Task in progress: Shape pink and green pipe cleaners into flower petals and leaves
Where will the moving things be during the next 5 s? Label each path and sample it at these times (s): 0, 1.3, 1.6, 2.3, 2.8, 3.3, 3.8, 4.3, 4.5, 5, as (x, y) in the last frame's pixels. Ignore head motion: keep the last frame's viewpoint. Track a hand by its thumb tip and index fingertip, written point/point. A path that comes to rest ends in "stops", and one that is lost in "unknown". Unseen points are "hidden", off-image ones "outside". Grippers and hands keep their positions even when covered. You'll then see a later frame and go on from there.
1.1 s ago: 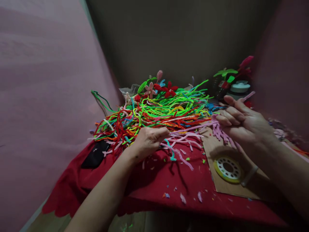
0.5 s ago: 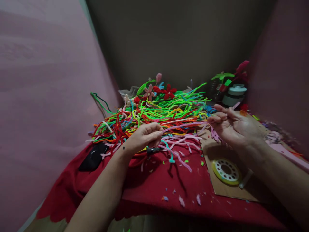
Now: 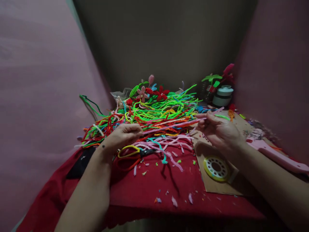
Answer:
pink pipe cleaner: (181, 124) (147, 128) (153, 128) (170, 109) (164, 113) (156, 135) (159, 131) stops
scissors with yellow and red handles: (141, 153) (141, 153) (141, 153) (141, 153) (137, 155) (161, 142) stops
left hand: (142, 132)/(140, 137) (159, 126)/(165, 131) (166, 132)/(168, 134) (147, 147)/(145, 149) (129, 158)/(127, 159) (147, 150)/(149, 150) (152, 144)/(152, 148) (152, 146)/(151, 147) (151, 146)/(151, 148) (149, 151)/(150, 150)
right hand: (205, 113)/(201, 115) (180, 139)/(178, 139) (179, 140)/(178, 140) (180, 144)/(182, 145) (181, 142)/(183, 144) (183, 138)/(186, 143) (183, 134)/(184, 139) (182, 134)/(184, 140) (183, 133)/(185, 139) (183, 134)/(184, 137)

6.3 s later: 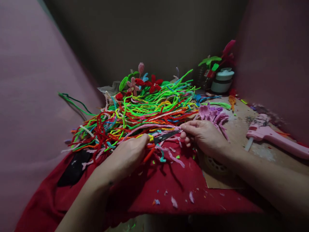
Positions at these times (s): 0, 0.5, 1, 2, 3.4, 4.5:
pink pipe cleaner: (152, 126) (151, 127) (146, 123) (144, 128) (177, 137) (170, 119)
scissors with yellow and red handles: (155, 140) (151, 146) (133, 149) stops
left hand: (146, 147)/(144, 150) (153, 143)/(153, 137) (162, 128)/(165, 133) (104, 99)/(108, 99) (176, 122)/(175, 115) (172, 120)/(170, 125)
right hand: (180, 127)/(182, 133) (179, 129)/(180, 134) (174, 144)/(179, 151) (174, 142)/(185, 149) (181, 127)/(180, 126) (167, 121)/(172, 130)

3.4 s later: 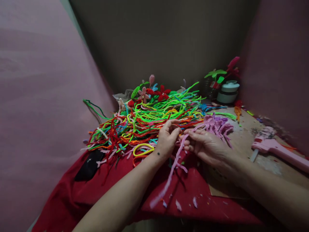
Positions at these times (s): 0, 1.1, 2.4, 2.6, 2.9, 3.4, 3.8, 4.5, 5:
pink pipe cleaner: (182, 143) (176, 127) (173, 127) (173, 127) (173, 129) (170, 133) (171, 132) (174, 128) (175, 136)
left hand: (182, 129)/(181, 123) (178, 127)/(177, 132) (178, 129)/(177, 133) (178, 130)/(176, 137) (179, 133)/(176, 140) (170, 126)/(165, 135) (175, 129)/(170, 137) (176, 135)/(179, 139) (177, 142)/(175, 147)
right hand: (187, 135)/(186, 134) (174, 128)/(178, 136) (177, 136)/(177, 142) (176, 136)/(179, 144) (175, 138)/(179, 146) (172, 141)/(179, 148) (175, 139)/(175, 143) (179, 139)/(181, 144) (178, 142)/(180, 149)

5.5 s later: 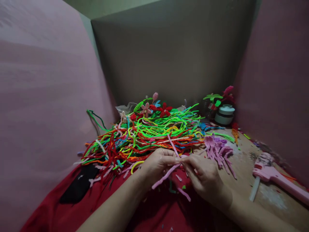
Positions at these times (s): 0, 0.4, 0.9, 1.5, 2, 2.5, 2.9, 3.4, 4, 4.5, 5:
pink pipe cleaner: (178, 162) (178, 164) (183, 159) (179, 149) (179, 151) (179, 152) (179, 152) (182, 161) (179, 160) (180, 163) (179, 158)
left hand: (183, 160)/(179, 165) (180, 158)/(183, 158) (182, 158)/(180, 164) (182, 155)/(177, 161) (181, 156)/(180, 160) (182, 155)/(180, 158) (183, 156)/(180, 159) (183, 160)/(180, 164) (181, 156)/(180, 159) (181, 155)/(179, 158) (179, 152)/(177, 155)
right hand: (186, 164)/(182, 168) (184, 158)/(185, 167) (185, 163)/(184, 170) (181, 159)/(181, 166) (181, 157)/(182, 164) (182, 159)/(182, 166) (183, 157)/(180, 161) (185, 157)/(183, 161) (181, 160)/(182, 164) (181, 160)/(180, 165) (178, 161)/(185, 176)

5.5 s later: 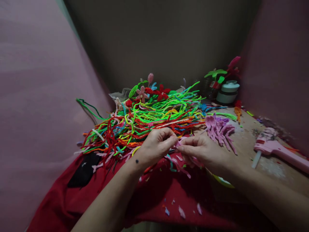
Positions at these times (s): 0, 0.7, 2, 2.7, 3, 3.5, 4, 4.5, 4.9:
pink pipe cleaner: (179, 144) (187, 129) (189, 131) (182, 132) (181, 133) (180, 136) (177, 135) (186, 131) (186, 137)
left hand: (180, 139)/(178, 145) (181, 132)/(178, 138) (185, 152)/(192, 150) (182, 145)/(188, 144) (178, 142)/(179, 142) (179, 145)/(179, 145) (181, 147)/(182, 148) (185, 137)/(180, 143) (186, 149)/(183, 153)
right hand: (176, 146)/(187, 161) (183, 135)/(182, 137) (187, 135)/(190, 133) (183, 142)/(183, 143) (182, 142)/(182, 144) (183, 142)/(176, 140) (180, 146)/(177, 148) (184, 137)/(184, 140) (185, 144)/(183, 145)

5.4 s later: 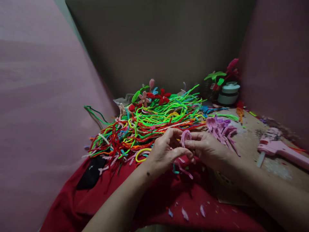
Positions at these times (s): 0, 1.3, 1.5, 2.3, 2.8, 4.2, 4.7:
pink pipe cleaner: (186, 138) (188, 137) (188, 137) (190, 142) (189, 138) (183, 131) (183, 133)
left hand: (189, 152)/(186, 140) (186, 150)/(185, 149) (185, 144)/(186, 147) (192, 153)/(190, 153) (188, 145)/(185, 145) (182, 138)/(178, 141) (181, 141)/(179, 142)
right hand: (184, 143)/(183, 146) (184, 139)/(185, 143) (184, 140)/(183, 142) (189, 132)/(187, 140) (184, 142)/(188, 142) (190, 131)/(189, 133) (192, 130)/(192, 133)

